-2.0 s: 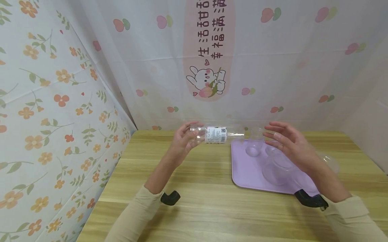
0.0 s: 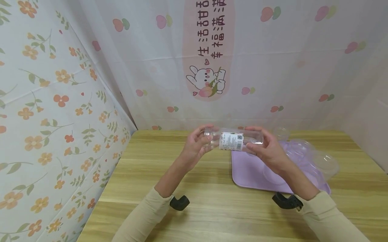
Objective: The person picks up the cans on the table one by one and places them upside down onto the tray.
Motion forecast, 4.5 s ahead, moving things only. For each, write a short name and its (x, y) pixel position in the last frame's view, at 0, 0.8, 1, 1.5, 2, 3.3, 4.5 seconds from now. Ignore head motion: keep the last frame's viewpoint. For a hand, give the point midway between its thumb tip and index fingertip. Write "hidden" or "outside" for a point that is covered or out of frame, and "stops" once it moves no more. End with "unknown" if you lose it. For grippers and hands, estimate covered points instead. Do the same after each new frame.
clear plastic can with white label: (234, 140) (234, 142) (238, 140) (244, 136) (248, 135) (260, 140) (257, 151)
left hand: (215, 131) (213, 136) (208, 136) (201, 136) (197, 136) (188, 138) (181, 152)
right hand: (248, 138) (249, 139) (253, 137) (260, 133) (263, 132) (265, 136) (258, 144)

